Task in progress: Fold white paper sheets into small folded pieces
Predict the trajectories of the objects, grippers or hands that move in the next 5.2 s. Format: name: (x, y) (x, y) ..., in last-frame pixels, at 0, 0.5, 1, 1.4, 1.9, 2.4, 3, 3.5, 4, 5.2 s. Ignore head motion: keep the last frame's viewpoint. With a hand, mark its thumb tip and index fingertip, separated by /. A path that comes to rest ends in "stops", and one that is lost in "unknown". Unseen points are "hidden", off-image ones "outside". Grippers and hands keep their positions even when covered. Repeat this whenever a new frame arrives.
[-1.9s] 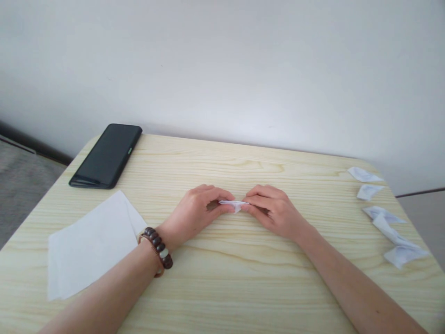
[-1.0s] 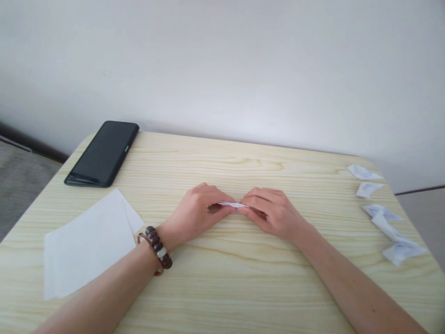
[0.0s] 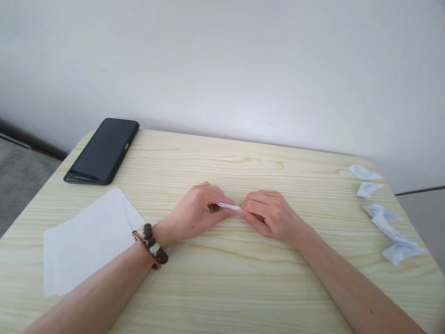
small folded white paper boat: (233, 207) (235, 208) (233, 205) (232, 206) (233, 209) (232, 205) (235, 208) (235, 195) (237, 201) (238, 204)
left hand: (238, 212)/(238, 215) (235, 202)/(232, 220) (238, 214)/(240, 207) (236, 210)/(235, 212) (236, 210)/(238, 213) (238, 212)/(237, 210) (235, 201)/(232, 216) (235, 192)/(233, 196) (236, 201)/(243, 194) (228, 205)/(223, 215)
right hand: (241, 213)/(244, 219) (243, 210)/(243, 218) (243, 210)/(244, 215) (241, 212)/(243, 218) (241, 214)/(244, 221) (241, 212)/(245, 218) (243, 210)/(246, 217) (241, 206)/(246, 209) (240, 211)/(246, 219) (244, 203)/(250, 215)

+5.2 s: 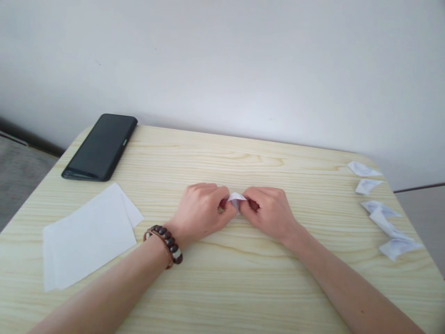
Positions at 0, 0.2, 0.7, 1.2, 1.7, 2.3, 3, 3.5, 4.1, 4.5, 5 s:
left hand: (227, 201)/(222, 212) (229, 198)/(221, 210) (228, 197)/(220, 207) (229, 199)/(227, 201) (239, 200)/(236, 195) (236, 192)/(235, 191) (237, 196)/(238, 198) (237, 193)/(234, 195) (236, 198)/(234, 198) (238, 205)/(233, 203) (238, 200)/(234, 200)
right hand: (243, 199)/(249, 211) (244, 197)/(251, 210) (245, 195)/(248, 206) (245, 196)/(248, 204) (242, 197)/(251, 208) (248, 199)/(244, 196) (243, 198)/(243, 199) (241, 201)/(242, 198) (239, 203)/(248, 209) (239, 202)/(238, 203) (239, 202)/(239, 202)

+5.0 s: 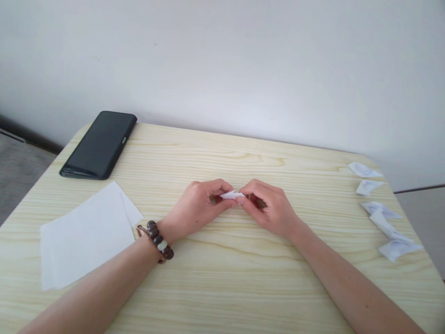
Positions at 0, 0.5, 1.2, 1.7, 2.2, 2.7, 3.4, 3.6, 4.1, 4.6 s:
small folded white paper boat: (233, 196) (234, 204) (237, 197) (238, 193) (237, 195) (234, 204) (236, 206) (238, 208) (237, 214) (239, 218)
left hand: (238, 200)/(235, 199) (235, 194)/(235, 201) (235, 191)/(234, 196) (237, 196)/(235, 195) (237, 203)/(235, 201) (235, 199)/(236, 199) (238, 207)/(237, 205) (237, 206)/(235, 207) (237, 212)/(236, 212) (239, 208)/(237, 210)
right hand: (240, 202)/(239, 202) (241, 201)/(241, 206) (238, 207)/(249, 210) (238, 204)/(255, 211) (241, 206)/(252, 213) (239, 206)/(239, 207) (239, 210)/(240, 212) (239, 210)/(242, 212) (240, 213)/(240, 214) (243, 215)/(247, 218)

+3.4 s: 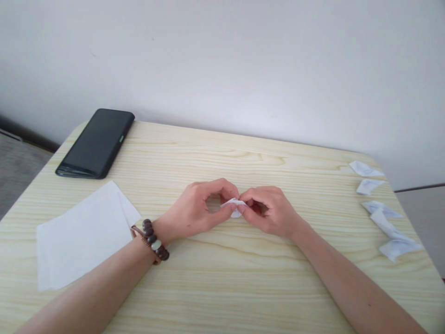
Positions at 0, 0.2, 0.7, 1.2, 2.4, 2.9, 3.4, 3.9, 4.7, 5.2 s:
small folded white paper boat: (236, 206) (237, 208) (236, 214) (239, 217) (237, 186) (236, 183) (234, 182) (234, 184) (232, 187) (231, 189)
left hand: (237, 207)/(236, 205) (237, 206)/(235, 207) (236, 211)/(235, 211) (239, 208)/(236, 210) (234, 194)/(225, 185) (227, 189)/(222, 190) (225, 189)/(222, 191) (228, 188)/(224, 190) (227, 192)/(228, 183) (228, 192)/(230, 195)
right hand: (238, 210)/(240, 212) (239, 210)/(242, 211) (239, 212)/(240, 214) (242, 215)/(246, 217) (256, 188)/(255, 184) (257, 189)/(253, 185) (249, 193)/(245, 188) (247, 192)/(245, 192) (243, 195)/(235, 187) (242, 197)/(236, 194)

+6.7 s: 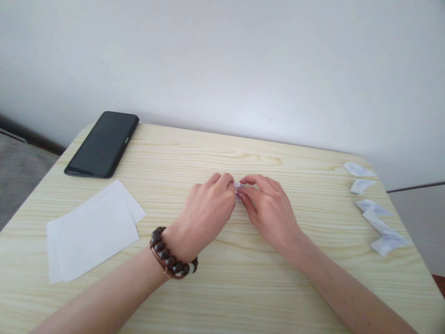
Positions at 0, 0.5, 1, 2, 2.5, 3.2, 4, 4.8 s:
left hand: (230, 193)/(231, 196) (228, 192)/(228, 195) (230, 188)/(228, 192) (226, 191)/(225, 193) (226, 193)/(225, 197) (234, 189)/(223, 192) (223, 185)/(232, 186) (213, 206)/(228, 191)
right hand: (242, 193)/(236, 193) (242, 192)/(239, 193) (241, 190)/(239, 193) (244, 196)/(245, 194) (246, 195)/(249, 197) (246, 190)/(252, 183) (248, 187)/(240, 189) (257, 206)/(238, 191)

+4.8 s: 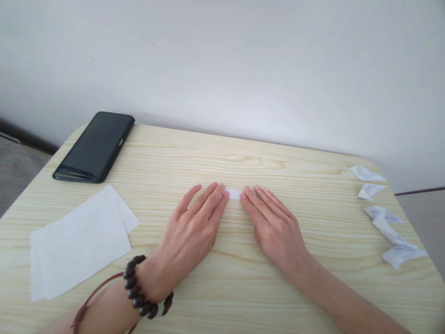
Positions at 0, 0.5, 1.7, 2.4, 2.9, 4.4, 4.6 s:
small folded white paper boat: (234, 194) (234, 196) (239, 198) (239, 202) (241, 201) (238, 198) (238, 195)
left hand: (212, 214)/(228, 197) (215, 214)/(227, 198) (226, 202)/(231, 198) (229, 206)/(238, 198) unknown
right hand: (259, 213)/(239, 197) (257, 214)/(241, 198) (254, 206)/(249, 205) (255, 207)/(247, 207) (253, 203)/(246, 201) (250, 197)/(242, 201) (246, 195)/(244, 201)

